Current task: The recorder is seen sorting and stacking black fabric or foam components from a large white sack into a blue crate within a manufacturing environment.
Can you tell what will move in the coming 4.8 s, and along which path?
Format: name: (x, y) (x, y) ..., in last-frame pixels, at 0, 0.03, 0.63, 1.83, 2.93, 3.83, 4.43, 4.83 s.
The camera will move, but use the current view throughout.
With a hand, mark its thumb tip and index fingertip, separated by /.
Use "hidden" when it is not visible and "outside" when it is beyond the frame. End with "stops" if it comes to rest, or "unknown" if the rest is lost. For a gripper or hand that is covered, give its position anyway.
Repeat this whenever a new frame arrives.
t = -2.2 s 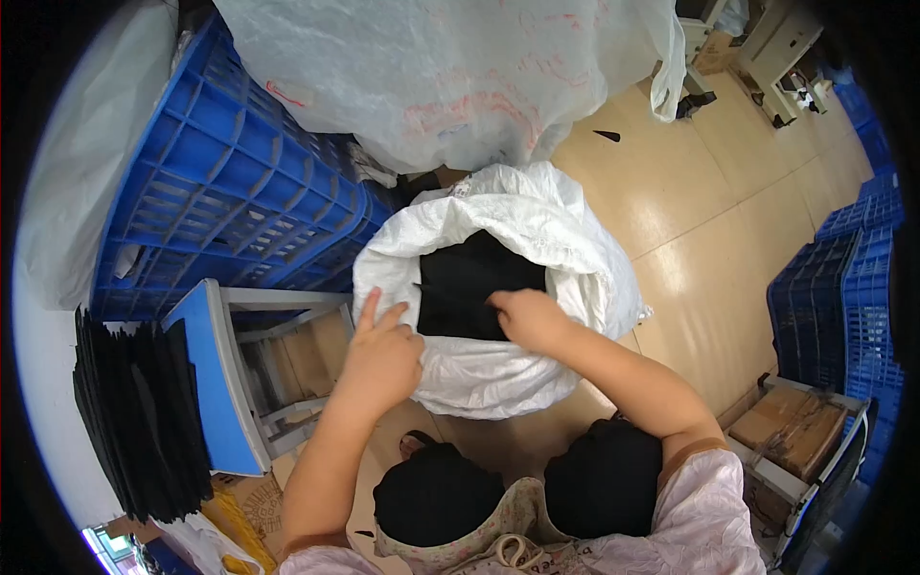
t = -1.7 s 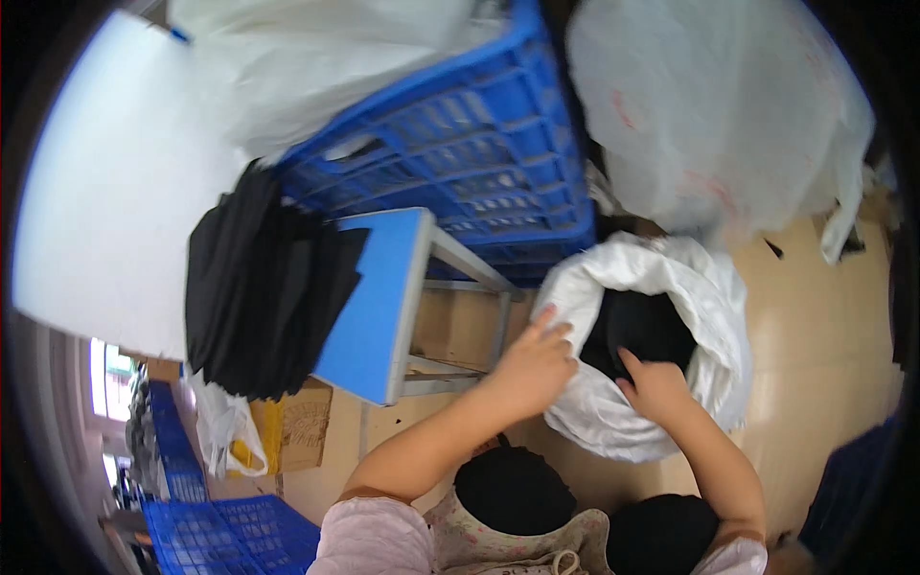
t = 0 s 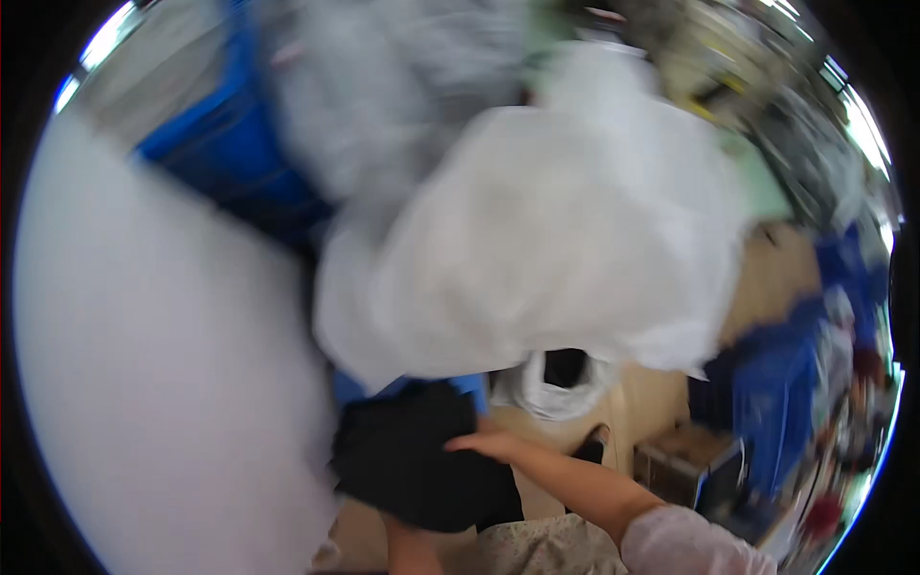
stack of black fabric pieces: (410, 453) (399, 465) (638, 462) (825, 527) (770, 573) (786, 569) (785, 536) (789, 530)
right hand: (446, 446)/(444, 420) (436, 451)/(439, 421) (646, 464)/(628, 434) unknown

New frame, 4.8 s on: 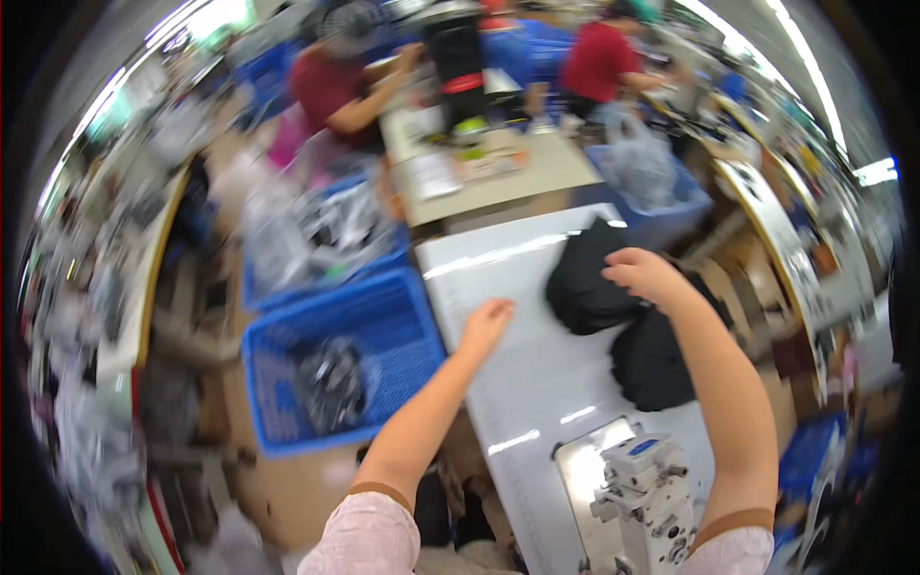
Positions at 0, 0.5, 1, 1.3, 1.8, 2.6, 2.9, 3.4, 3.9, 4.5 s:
left hand: (509, 310)/(509, 308) outside outside outside outside outside outside outside outside outside
right hand: (607, 276)/(609, 269) (353, 487)/(350, 460) outside/(253, 571) (297, 574)/(297, 570) outside outside outside outside outside outside

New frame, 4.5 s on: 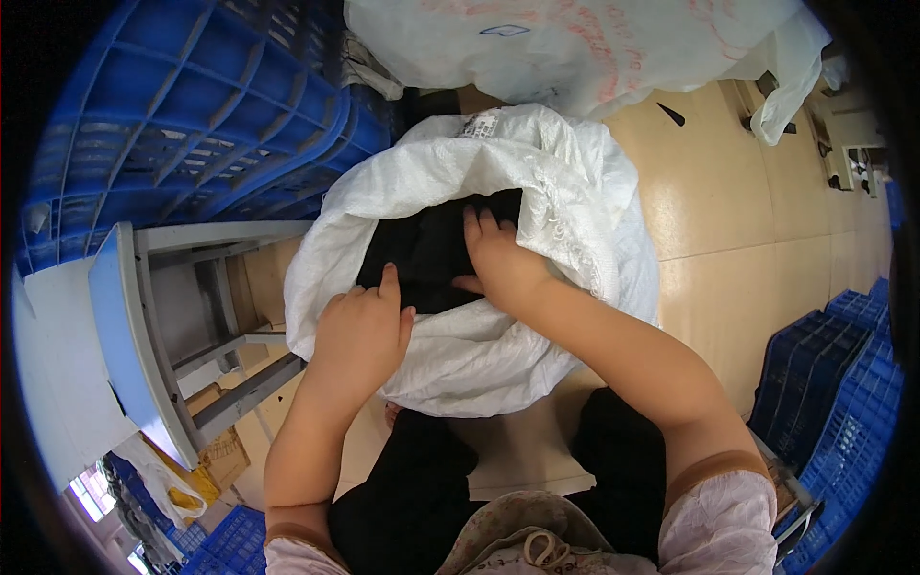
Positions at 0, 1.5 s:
white woven sack: (553, 230) (583, 218)
bundle of black fabric pieces: (436, 254) (476, 262)
left hand: (408, 314)/(391, 270) (482, 285)/(439, 219)
right hand: (466, 286)/(470, 211) (462, 243)/(480, 218)

